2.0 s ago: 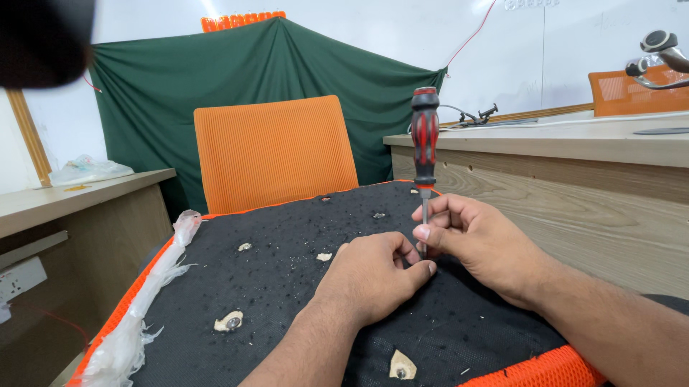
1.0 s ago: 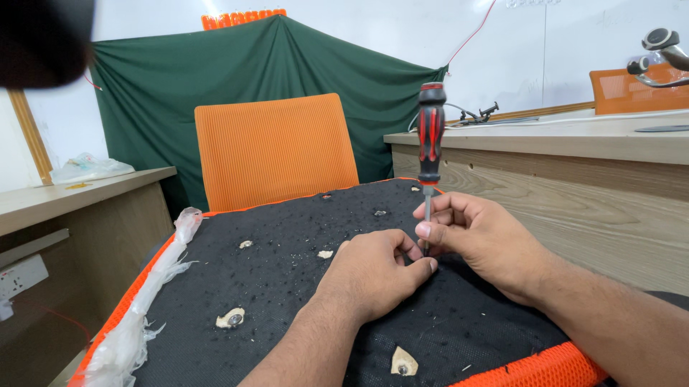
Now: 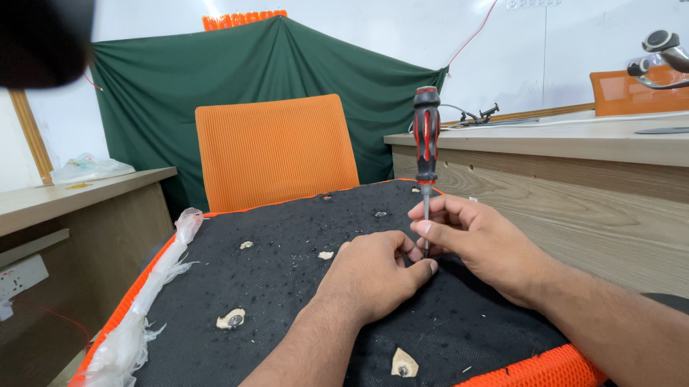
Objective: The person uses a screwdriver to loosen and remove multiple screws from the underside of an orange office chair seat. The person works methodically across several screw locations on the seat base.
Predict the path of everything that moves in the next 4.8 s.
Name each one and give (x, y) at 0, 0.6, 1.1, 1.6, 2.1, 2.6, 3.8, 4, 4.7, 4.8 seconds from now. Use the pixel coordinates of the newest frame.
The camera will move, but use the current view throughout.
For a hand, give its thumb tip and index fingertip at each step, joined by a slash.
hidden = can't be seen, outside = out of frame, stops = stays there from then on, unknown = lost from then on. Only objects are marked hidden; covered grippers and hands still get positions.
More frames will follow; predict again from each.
red and black screwdriver: (426, 173) (426, 173) (428, 172) (410, 179) (411, 174) (449, 167) (429, 170) (431, 170) (428, 176) (427, 176)
left hand: (432, 272)/(410, 269) (432, 271)/(412, 270) (432, 272)/(412, 269) (431, 270)/(409, 269) (432, 273)/(410, 270) (434, 275)/(424, 261) (433, 264)/(408, 277) (431, 271)/(409, 277) (425, 274)/(413, 268) (424, 274)/(414, 266)
right hand: (423, 227)/(412, 222) (419, 231)/(407, 222) (425, 227)/(413, 222) (418, 233)/(416, 227) (418, 232)/(413, 226) (441, 217)/(428, 211) (422, 229)/(416, 217) (424, 226)/(417, 214) (419, 227)/(413, 222) (417, 227)/(419, 221)

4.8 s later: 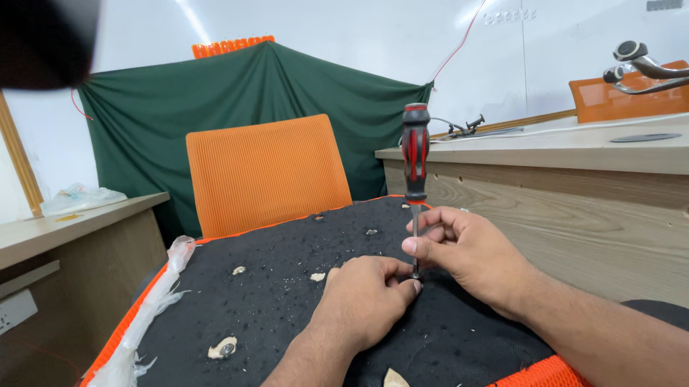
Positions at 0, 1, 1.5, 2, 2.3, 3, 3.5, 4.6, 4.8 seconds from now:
red and black screwdriver: (416, 190) (419, 184) (428, 185) (424, 188) (420, 185) (422, 186) (418, 184) (412, 185) (403, 188)
left hand: (418, 288)/(409, 280) (434, 286)/(407, 280) (427, 290)/(409, 282) (430, 288)/(404, 293) (429, 283)/(407, 292) (427, 280)/(406, 288) (428, 284)/(407, 291) (422, 284)/(407, 285) (420, 285)/(405, 289)
right hand: (409, 241)/(411, 234) (416, 230)/(400, 215) (419, 228)/(404, 214) (416, 235)/(400, 221) (415, 232)/(401, 219) (414, 233)/(402, 220) (415, 231)/(399, 219) (409, 240)/(398, 230) (412, 240)/(398, 233)

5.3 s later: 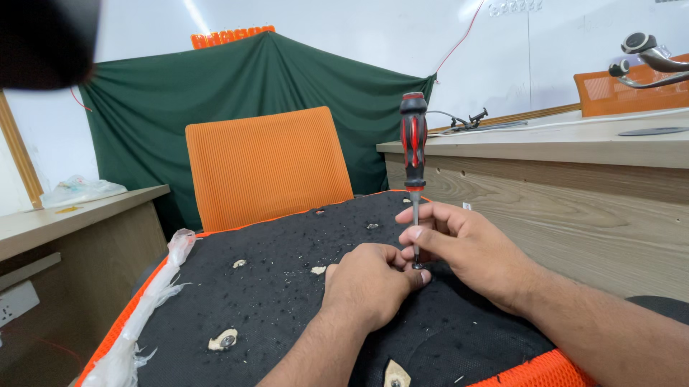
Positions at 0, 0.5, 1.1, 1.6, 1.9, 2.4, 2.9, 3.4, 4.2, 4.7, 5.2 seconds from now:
red and black screwdriver: (415, 180) (405, 180) (416, 180) (432, 182) (381, 191) (349, 203) (317, 218) (261, 229) (248, 240) (226, 241) (224, 240)
black screw: (417, 267) (421, 267) (415, 268) (326, 278) (249, 318) stops
left hand: (429, 278)/(407, 285) (423, 280)/(407, 283) (427, 280)/(407, 286) (328, 287)/(326, 274) (266, 320)/(264, 310) (227, 325)/(235, 325) (229, 331)/(223, 334) (240, 324)/(231, 325) (247, 319)/(231, 325) (249, 317)/(224, 338) (245, 317)/(220, 326)
right hand: (416, 229)/(401, 224) (416, 231)/(401, 225) (412, 232)/(408, 227) (411, 229)/(408, 228) (360, 241)/(359, 237) (327, 246)/(327, 245) (291, 264)/(289, 265) (238, 277)/(241, 275) (227, 291)/(236, 287) (217, 292)/(225, 286) (216, 290)/(225, 286)

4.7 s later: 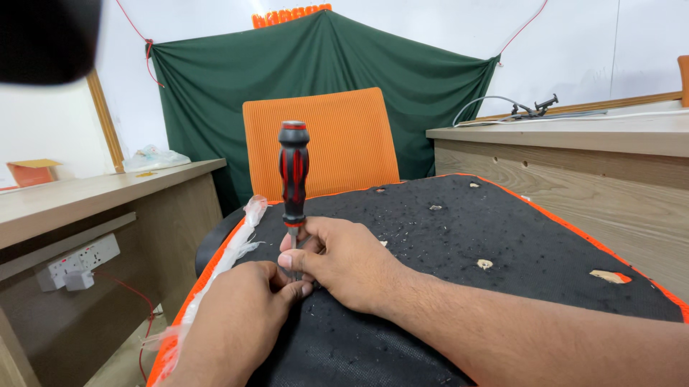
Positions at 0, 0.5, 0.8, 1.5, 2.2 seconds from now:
left hand: (311, 285)/(286, 301) (306, 284)/(282, 290) (310, 284)/(284, 297) (307, 283)/(287, 290) (307, 278)/(293, 283)

